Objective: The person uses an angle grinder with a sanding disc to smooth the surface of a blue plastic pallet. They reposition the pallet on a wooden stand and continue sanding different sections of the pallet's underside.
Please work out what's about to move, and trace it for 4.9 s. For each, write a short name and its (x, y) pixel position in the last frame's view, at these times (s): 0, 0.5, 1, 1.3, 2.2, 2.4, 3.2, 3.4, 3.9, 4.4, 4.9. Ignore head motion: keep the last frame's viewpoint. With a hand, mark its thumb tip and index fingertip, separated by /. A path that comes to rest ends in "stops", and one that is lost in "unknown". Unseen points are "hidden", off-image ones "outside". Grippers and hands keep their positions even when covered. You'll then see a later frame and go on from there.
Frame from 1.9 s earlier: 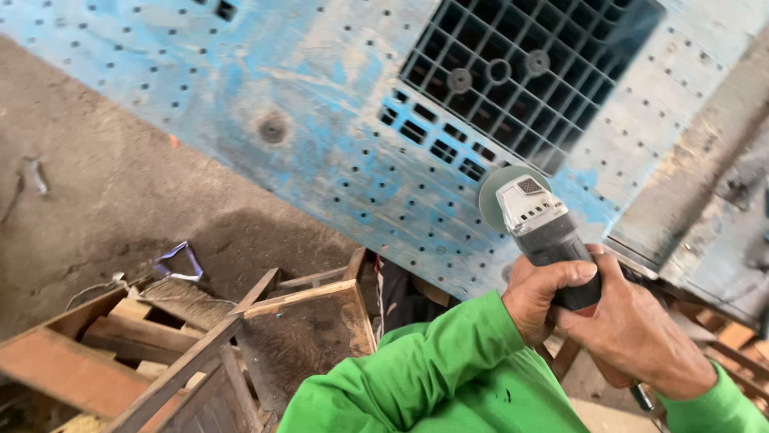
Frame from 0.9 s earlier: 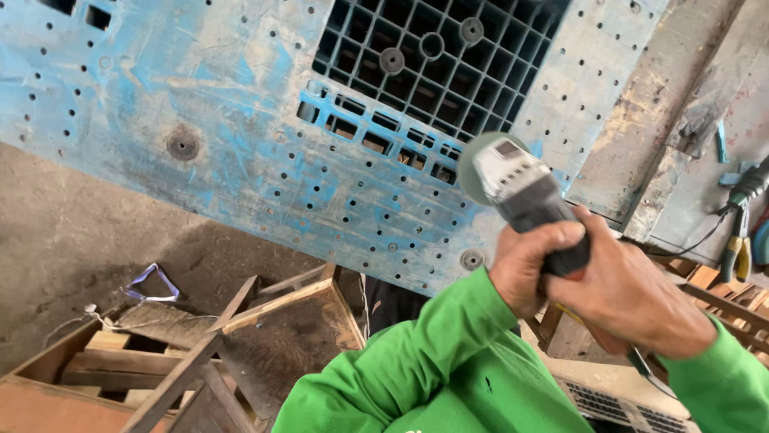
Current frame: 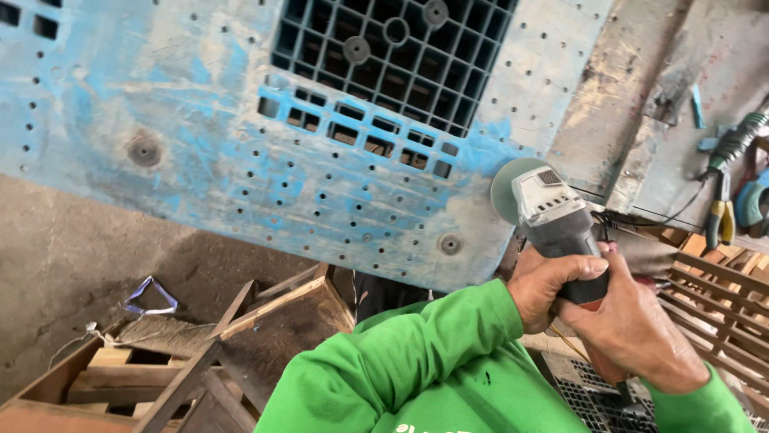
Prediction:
angle grinder with sanding disc: (560, 235) (559, 244) (521, 241) (528, 244) (556, 269) (567, 253) (535, 275) (509, 310) (498, 298) (489, 217) (486, 329)
left hand: (596, 265)/(597, 247) (595, 266)/(600, 239) (555, 260)/(565, 231) (563, 274)/(569, 245) (588, 292)/(587, 257) (607, 281)/(606, 268) (572, 302)/(578, 277) (540, 347)/(550, 315) (527, 330)/(537, 312) (521, 246)/(531, 235) (514, 363)/(524, 334)
right hand: (562, 304)/(613, 244) (566, 305)/(606, 233) (548, 291)/(566, 216) (551, 307)/(571, 237) (581, 325)/(589, 244) (585, 313)/(609, 228) (560, 337)/(579, 257) (529, 374)/(558, 305) (513, 372)/(553, 297) (504, 288)/(535, 216) (491, 391)/(525, 316)

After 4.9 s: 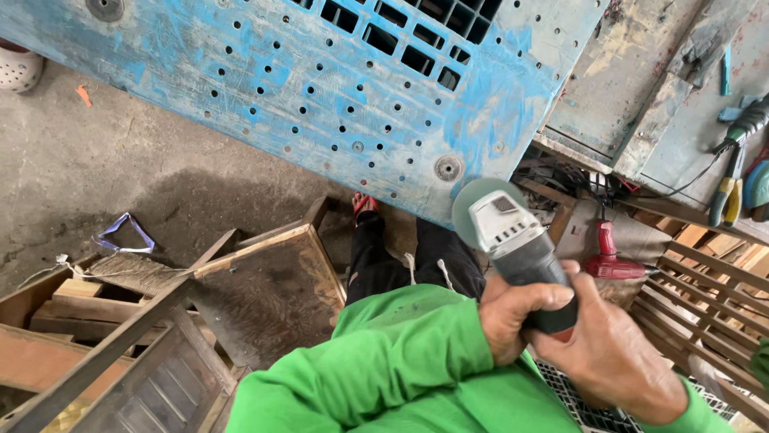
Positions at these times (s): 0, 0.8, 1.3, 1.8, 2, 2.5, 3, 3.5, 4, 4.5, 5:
angle grinder with sanding disc: (526, 261) (571, 280) (601, 296) (601, 303) (590, 291) (583, 293) (578, 285) (571, 287) (568, 289) (570, 281) (585, 275)
left hand: (559, 291)/(569, 267) (602, 318)/(605, 301) (634, 335)/(626, 311) (639, 336)/(628, 309) (628, 326)/(613, 307) (617, 326)/(606, 312) (599, 318)/(591, 306) (590, 318)/(580, 302) (589, 324)/(576, 303) (592, 314)/(578, 297) (599, 308)/(590, 296)
right hand: (527, 324)/(568, 253) (564, 344)/(601, 292) (588, 350)/(618, 299) (582, 353)/(602, 309) (570, 341)/(570, 305) (564, 339)/(552, 307) (564, 334)/(552, 303) (558, 328)/(543, 301) (556, 337)/(547, 297) (553, 325)/(544, 293) (577, 324)/(565, 290)

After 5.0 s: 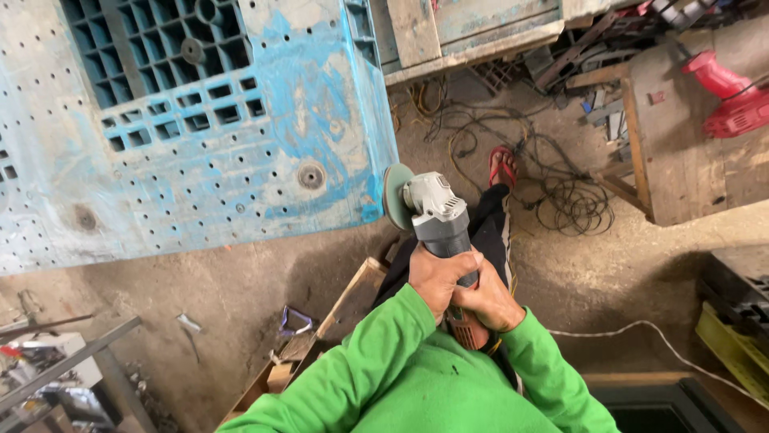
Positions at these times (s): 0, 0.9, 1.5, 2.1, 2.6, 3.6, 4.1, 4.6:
angle grinder with sanding disc: (442, 231) (438, 238) (441, 247) (404, 265) (369, 280) (411, 253) (409, 239) (382, 240)
left hand: (475, 260)/(469, 249) (470, 265)/(462, 253) (469, 275)/(458, 252) (420, 295)/(427, 259) (364, 310)/(381, 270) (436, 259)/(419, 228) (431, 241)/(424, 210) (402, 245)/(395, 210)
right hand: (447, 294)/(440, 256) (445, 298)/(440, 269) (446, 307)/(441, 268) (410, 320)/(435, 255) (381, 329)/(403, 266) (460, 278)/(423, 222) (461, 255)/(411, 206) (435, 254)/(390, 205)

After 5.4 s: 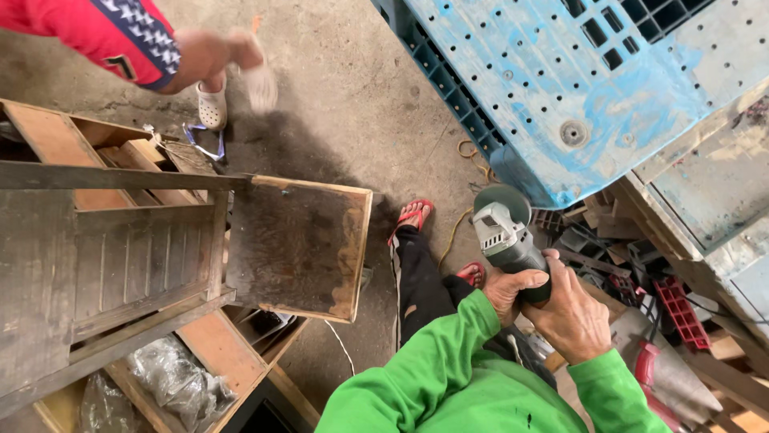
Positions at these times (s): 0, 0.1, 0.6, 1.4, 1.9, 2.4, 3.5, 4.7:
angle grinder with sanding disc: (514, 251) (507, 237) (470, 212) (481, 216) (480, 206) (489, 229) (499, 242) (540, 286)
left hand: (542, 274)/(545, 254) (530, 266)/(536, 238) (495, 239)/(504, 214) (503, 238)/(513, 218) (505, 230)/(514, 204) (515, 258)/(523, 229) (526, 265)/(529, 241) (561, 319)/(562, 287)
right hand: (522, 303)/(553, 248) (512, 286)/(547, 232) (481, 262)/(508, 210) (490, 260)/(516, 211) (488, 250)/(520, 198) (499, 274)/(529, 225) (514, 288)/(538, 238) (525, 337)/(541, 296)

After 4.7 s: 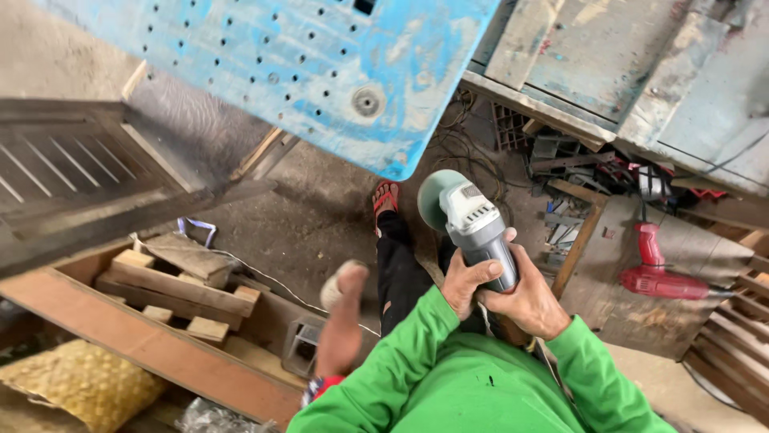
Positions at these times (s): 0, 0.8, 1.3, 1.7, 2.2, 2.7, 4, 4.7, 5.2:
angle grinder with sanding disc: (481, 241) (469, 222) (471, 217) (460, 211) (462, 212) (488, 189) (521, 126) (515, 123) (503, 149)
left hand: (497, 267)/(502, 234) (485, 248)/(477, 239) (486, 238)/(481, 226) (474, 242)/(468, 231) (476, 242)/(469, 231) (494, 220)/(491, 211) (541, 151)/(530, 150) (528, 151)/(520, 145) (523, 170)/(514, 166)
right hand: (483, 297)/(495, 250) (457, 260)/(452, 246) (456, 250)/(460, 226) (446, 254)/(444, 234) (442, 252)/(443, 235) (464, 232)/(467, 212) (511, 169)/(495, 161) (503, 165)/(497, 145) (491, 182)/(488, 159)

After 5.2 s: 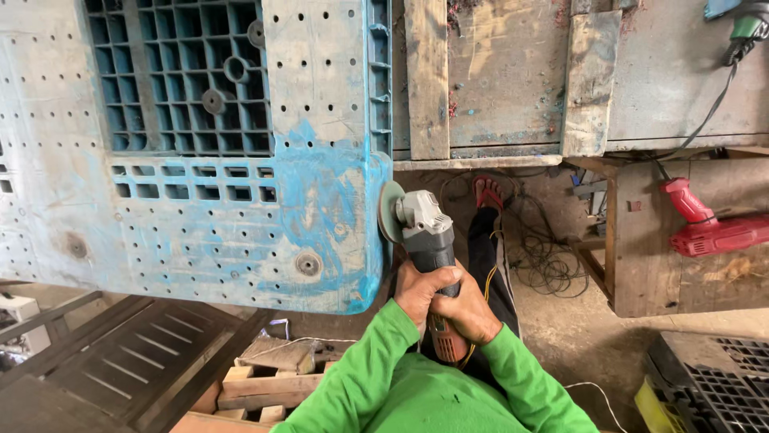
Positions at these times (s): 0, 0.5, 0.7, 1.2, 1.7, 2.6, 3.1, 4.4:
angle grinder with sanding disc: (429, 244) (441, 260) (434, 271) (435, 249) (435, 243) (440, 266) (457, 283) (535, 349)
left hand: (456, 266)/(453, 253) (466, 289)/(463, 272) (459, 302)/(455, 279) (459, 285)/(455, 271) (461, 275)/(456, 269) (458, 296)/(452, 279) (478, 311)/(474, 293) (562, 406)/(562, 360)
right hand: (431, 294)/(425, 255) (443, 315)/(445, 285) (437, 330)/(437, 280) (436, 310)/(435, 273) (445, 303)/(440, 282) (434, 320)/(436, 290) (450, 335)/(453, 301) (526, 420)/(540, 358)

